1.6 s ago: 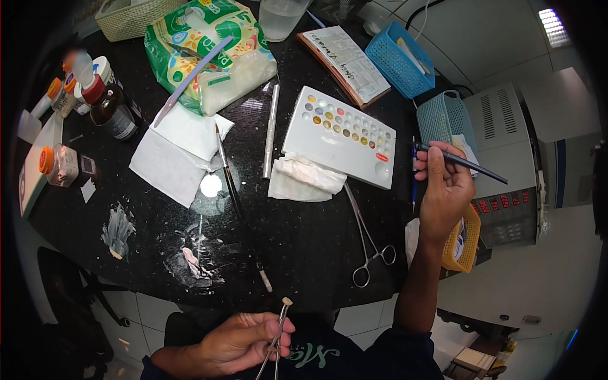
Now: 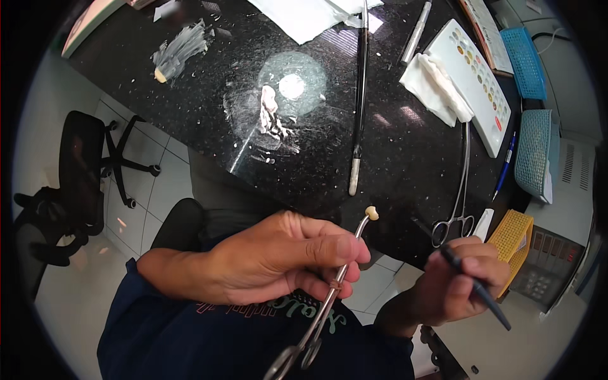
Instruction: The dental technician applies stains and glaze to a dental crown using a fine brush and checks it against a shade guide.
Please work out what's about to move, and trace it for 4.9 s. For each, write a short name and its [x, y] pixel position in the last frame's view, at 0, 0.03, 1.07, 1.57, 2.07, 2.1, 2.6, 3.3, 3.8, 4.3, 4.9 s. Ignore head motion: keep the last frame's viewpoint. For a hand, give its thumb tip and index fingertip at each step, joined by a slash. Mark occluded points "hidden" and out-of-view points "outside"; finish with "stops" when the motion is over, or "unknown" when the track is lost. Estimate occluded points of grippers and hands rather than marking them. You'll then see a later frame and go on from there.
metal forceps with dental crown: [334, 287] [335, 286] [346, 290] [348, 291] [348, 291] [348, 291] [348, 291] [348, 291] [349, 291] [348, 287] [326, 302]
fine brush with dark blue handle: [464, 272] [452, 274] [428, 281] [428, 281] [432, 281] [434, 277] [425, 282] [421, 284] [417, 286] [410, 288] [541, 218]
left hand: [343, 238]/[363, 258] [341, 237]/[361, 257] [352, 242]/[363, 263] [352, 250]/[360, 261] [352, 250]/[361, 261] [352, 250]/[360, 261] [352, 254]/[361, 260] [354, 251]/[362, 260] [355, 250]/[365, 259] [352, 242]/[368, 259] [323, 260]/[347, 267]
right hand: [475, 285]/[485, 256] [456, 292]/[466, 259] [403, 275]/[431, 268] [406, 273]/[431, 266] [413, 275]/[435, 269] [415, 276]/[438, 270] [407, 276]/[425, 266] [402, 276]/[420, 272] [398, 277]/[416, 274] [391, 278]/[410, 276] [533, 195]/[534, 191]

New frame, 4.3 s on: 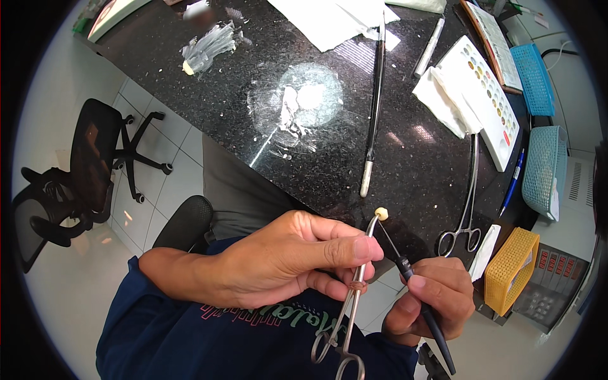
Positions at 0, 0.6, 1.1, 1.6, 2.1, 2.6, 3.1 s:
metal forceps with dental crown: [355, 287] [331, 303] [337, 300] [339, 302] [367, 288] [359, 298] [366, 289]
fine brush with dark blue handle: [417, 293] [548, 230] [532, 208] [531, 209] [486, 288] [442, 294] [416, 297]
left hand: [363, 241]/[377, 261] [332, 259]/[355, 269] [334, 270]/[355, 275] [337, 260]/[362, 270] [363, 242]/[387, 262] [367, 266]/[373, 280] [365, 259]/[375, 270]
right hand: [398, 283]/[419, 280] [540, 207]/[541, 203] [521, 185]/[522, 181] [520, 185]/[522, 182] [490, 294]/[497, 269] [424, 300]/[448, 285] [394, 291]/[422, 289]

